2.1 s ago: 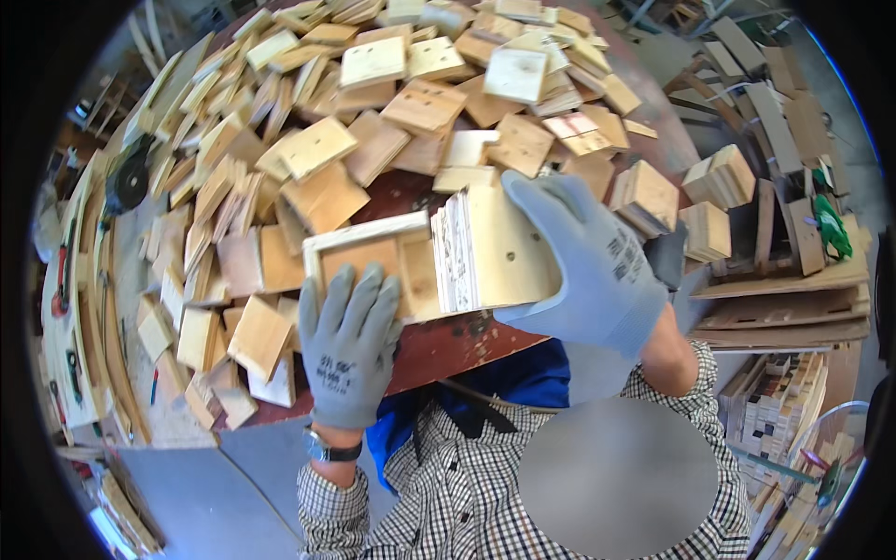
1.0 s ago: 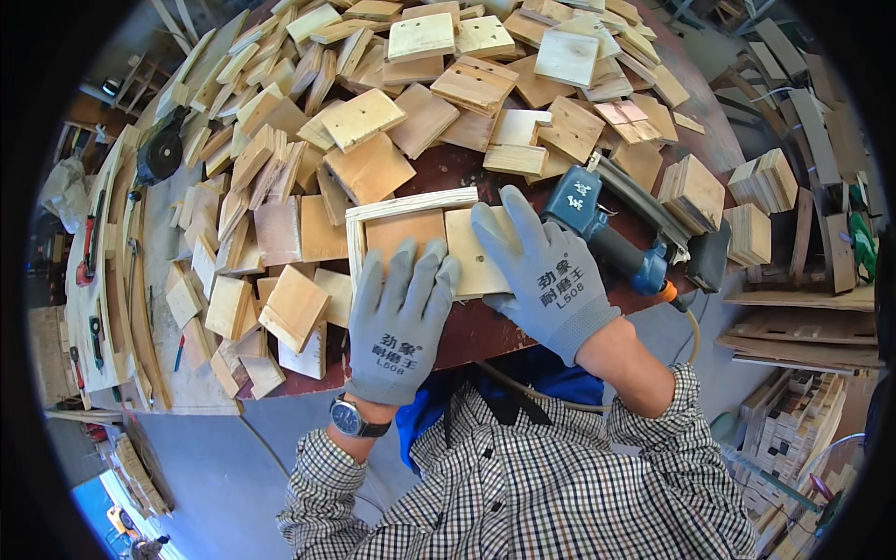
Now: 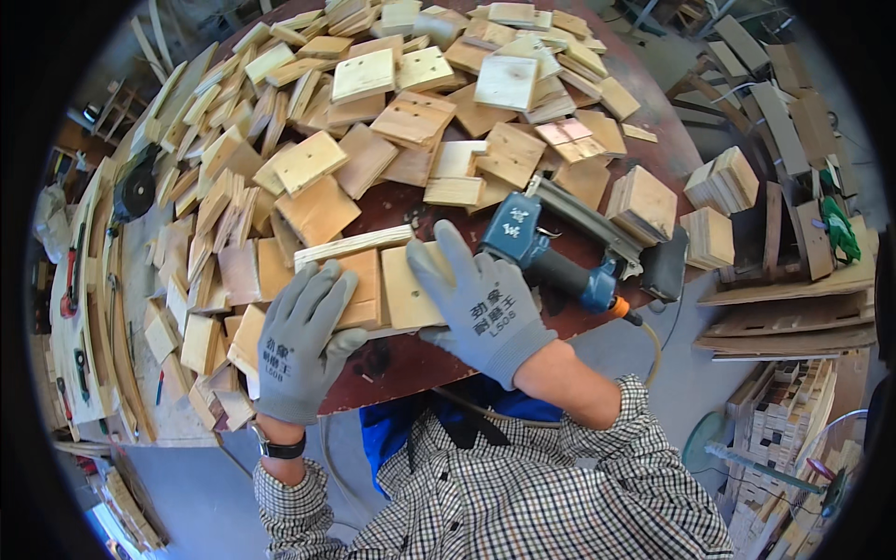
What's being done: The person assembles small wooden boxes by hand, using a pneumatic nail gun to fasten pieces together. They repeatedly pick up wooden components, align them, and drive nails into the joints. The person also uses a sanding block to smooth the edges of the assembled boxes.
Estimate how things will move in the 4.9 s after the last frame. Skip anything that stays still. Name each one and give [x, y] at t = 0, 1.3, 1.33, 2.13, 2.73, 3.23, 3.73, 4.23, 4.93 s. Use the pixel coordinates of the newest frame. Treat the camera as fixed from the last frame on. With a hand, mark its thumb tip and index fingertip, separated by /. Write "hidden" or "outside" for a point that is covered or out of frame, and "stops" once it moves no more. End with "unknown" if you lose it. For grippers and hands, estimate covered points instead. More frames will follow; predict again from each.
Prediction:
orange-brown wood square: [350, 290] [278, 358] [281, 359] [284, 362] [307, 351] [299, 348] [306, 342] [304, 341] [324, 336]
whitish wood square: [505, 81] [505, 81] [505, 81] [505, 81] [505, 88] [524, 72] [486, 104] stops
cream plywood square with holes: hidden [526, 55] [526, 55] [526, 55] [526, 55] [521, 57] [516, 60] [531, 76] [524, 70]
left hand: [370, 336]/[345, 276] [258, 411]/[233, 388] [259, 411]/[235, 386] [264, 404]/[239, 385] [291, 391]/[273, 351] [288, 385]/[266, 345] [303, 385]/[275, 340] [294, 381]/[278, 332] [301, 388]/[294, 356]
right hand: [431, 329]/[418, 249] [585, 164]/[581, 136] [586, 165]/[580, 139] [645, 127]/[652, 123] [518, 120]/[517, 67] [541, 103]/[539, 53] [514, 75]/[535, 43] [533, 67]/[540, 65] [437, 28]/[448, 22]

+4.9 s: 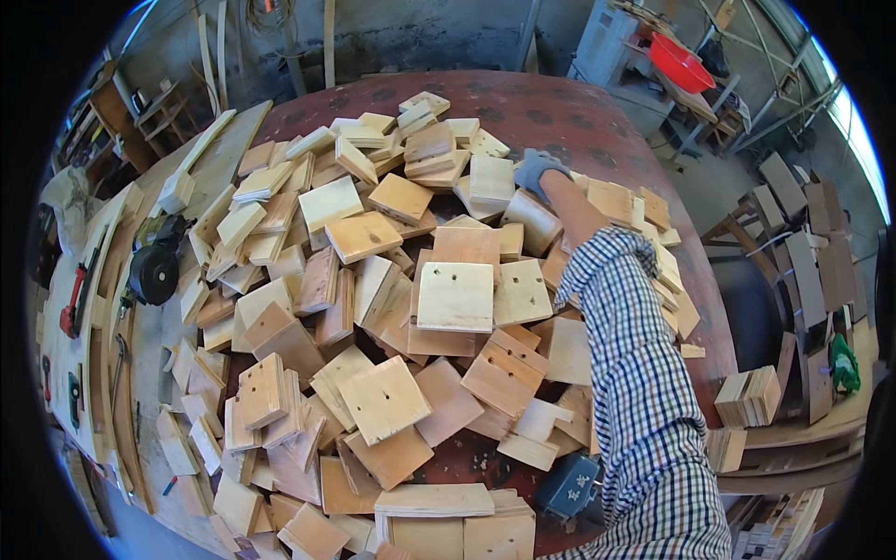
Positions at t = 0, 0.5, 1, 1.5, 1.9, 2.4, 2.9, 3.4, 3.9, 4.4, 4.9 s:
orange-brown wood square: [393, 553] [394, 554] outside [424, 545] [366, 557] outside [339, 523] [349, 527] [443, 510] [447, 512] [428, 525]
smooth pale wood square: hidden hidden [512, 244] [613, 377] [601, 363] [563, 334] [461, 553] [435, 540] [555, 328] [542, 320] [542, 320]
left hand: outside outside outside outside/[388, 546] outside/[342, 548] outside outside/[320, 532] outside/[325, 536] [442, 551]/[454, 535] [445, 550]/[446, 531] [267, 466]/[248, 431]
right hand: [515, 177]/[525, 167] [520, 179]/[503, 158] [539, 258]/[513, 237] [632, 351]/[633, 290] [606, 328]/[610, 286] [568, 306]/[579, 270] [501, 529]/[503, 479] [464, 529]/[476, 480] [590, 307]/[593, 281] [582, 282]/[599, 257] [487, 533]/[479, 508]

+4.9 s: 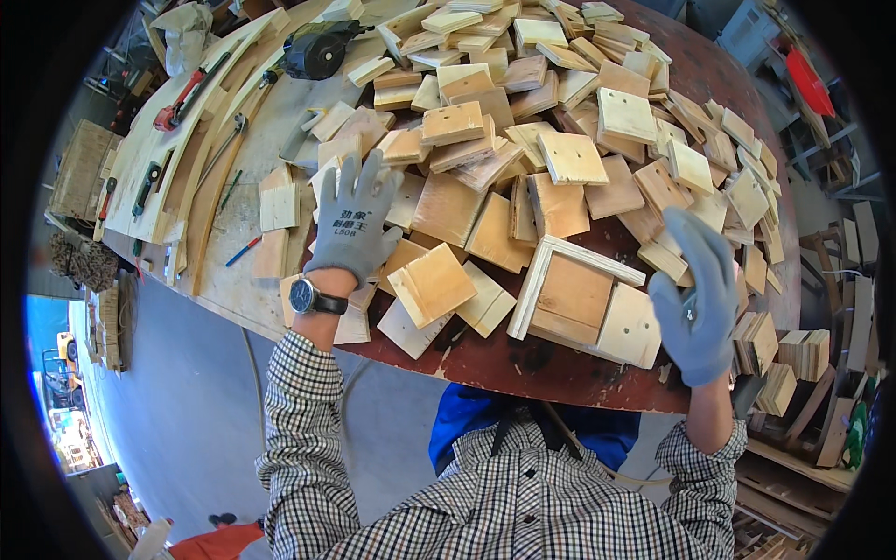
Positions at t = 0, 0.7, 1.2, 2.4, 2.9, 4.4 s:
orange-brown wood square: [574, 291] [574, 291] [574, 291] [673, 244] [665, 267] [686, 273]
small plywood square with two holes: hidden [350, 188] [481, 255] [559, 293] stops
left hand: [392, 225]/[395, 180] [381, 212]/[387, 180] [433, 297]/[458, 243] [536, 339]/[557, 310] [537, 334]/[547, 300] [545, 338]/[550, 258]
right hand: [656, 275]/[674, 219] [622, 342]/[642, 291] [602, 372]/[637, 298] [695, 287]/[670, 285] [694, 303]/[676, 280] [723, 319]/[694, 309]

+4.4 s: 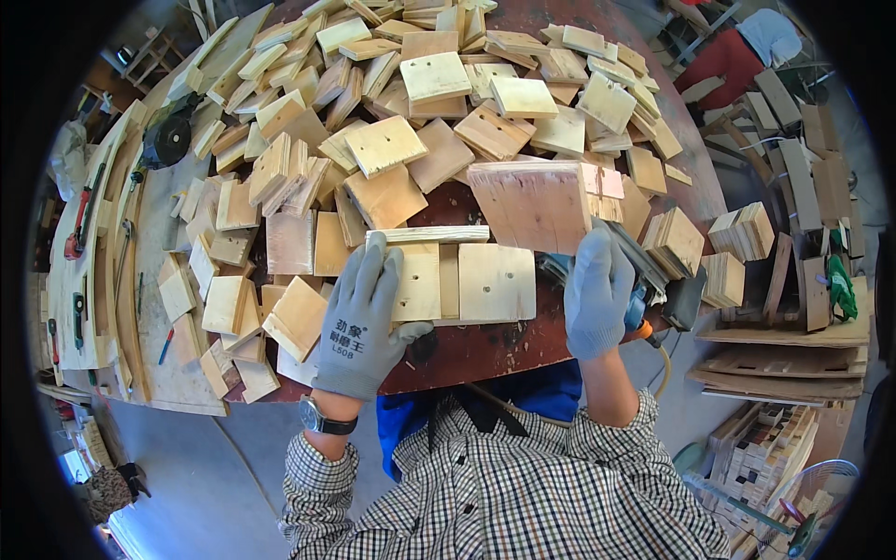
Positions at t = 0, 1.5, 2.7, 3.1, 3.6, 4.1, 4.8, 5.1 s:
orange-brown wood square: [529, 206] [597, 161] [594, 159] stops
small plywood square with two holes: [410, 281] [410, 282] [418, 285] [421, 286] [416, 288] [414, 302] [501, 316] [516, 302]
plain yellowish plywood block: hidden hidden hidden hidden hidden [250, 64] [400, 286] [413, 278]
left hand: [425, 325]/[392, 249] [432, 329]/[393, 254] [437, 328]/[401, 259] [430, 329]/[404, 259] [255, 96]/[216, 69] [242, 78]/[237, 61] [370, 329]/[372, 280] [402, 327]/[409, 290]
right hand: [601, 236]/[565, 238] [634, 148]/[620, 165] [609, 155]/[623, 145] [500, 295]/[502, 245] [446, 321]/[424, 277] [449, 330]/[439, 282] [536, 354]/[539, 302] [548, 344]/[558, 298]

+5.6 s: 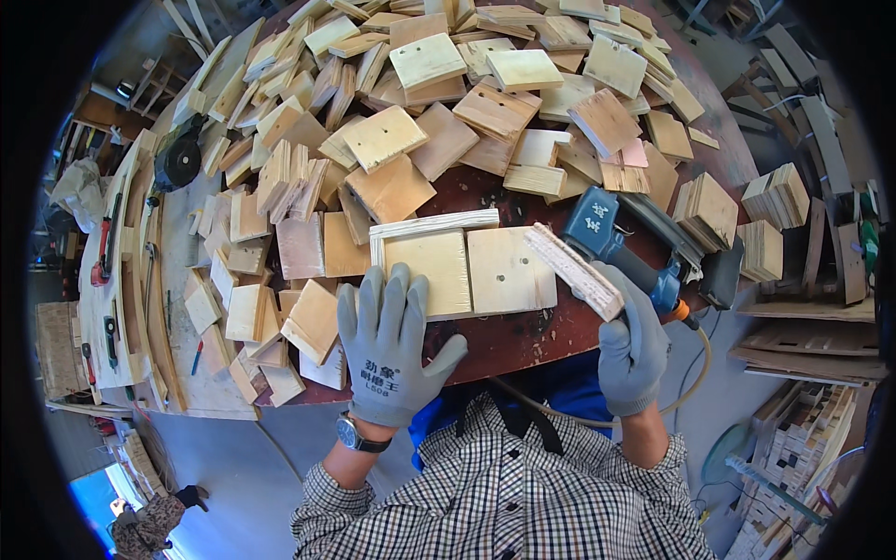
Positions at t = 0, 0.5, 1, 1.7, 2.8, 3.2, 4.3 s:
small plywood square with two holes: [574, 270] [599, 243] [613, 330] [562, 311] [577, 324] stops
plain yellowish plywood block: [427, 274] [428, 274] [428, 269] [429, 272] [426, 275] [439, 269] [449, 267]
blue pneumatic nail gun: [630, 249] [630, 249] [630, 249] [630, 249] [630, 249] [610, 234] [448, 213]
left hand: [451, 338]/[420, 282] [510, 338]/[509, 275] [492, 308]/[499, 271] [440, 321]/[402, 267] [438, 321]/[412, 277] [433, 321]/[417, 270] [436, 320]/[427, 274]
right hand: [602, 324]/[611, 274] [630, 299]/[631, 249] [633, 365]/[644, 324] [530, 324]/[563, 245] [614, 278]/[642, 220] [613, 260]/[626, 216] [536, 242]/[527, 204]

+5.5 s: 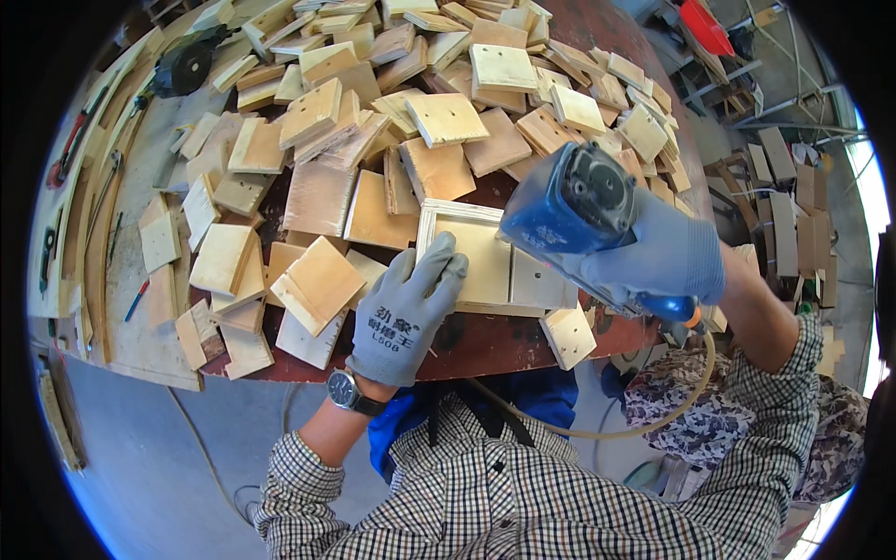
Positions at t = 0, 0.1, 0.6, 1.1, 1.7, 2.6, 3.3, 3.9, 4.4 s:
plain yellowish plywood block: [472, 262] [474, 261] [447, 264] [436, 264] [468, 259] [449, 250] [458, 272] [456, 308] [490, 343]
blue pneumatic nail gun: [584, 221] [581, 232] [539, 250] [522, 270] [630, 276] [605, 279] [624, 288] stops
left hand: [443, 308]/[459, 260] [454, 314]/[462, 252] [455, 305]/[433, 221] [454, 306]/[443, 232] [469, 307]/[483, 238] [459, 305]/[491, 255] [451, 319]/[482, 263] [438, 330]/[483, 269] [504, 395]/[429, 271]
right hand: [582, 276]/[565, 229] [576, 290]/[563, 239] [545, 322]/[531, 270] [551, 322]/[550, 306] [616, 281]/[648, 261] [603, 281]/[623, 247] [508, 327]/[551, 246] [517, 308]/[545, 239] [660, 316]/[680, 308]

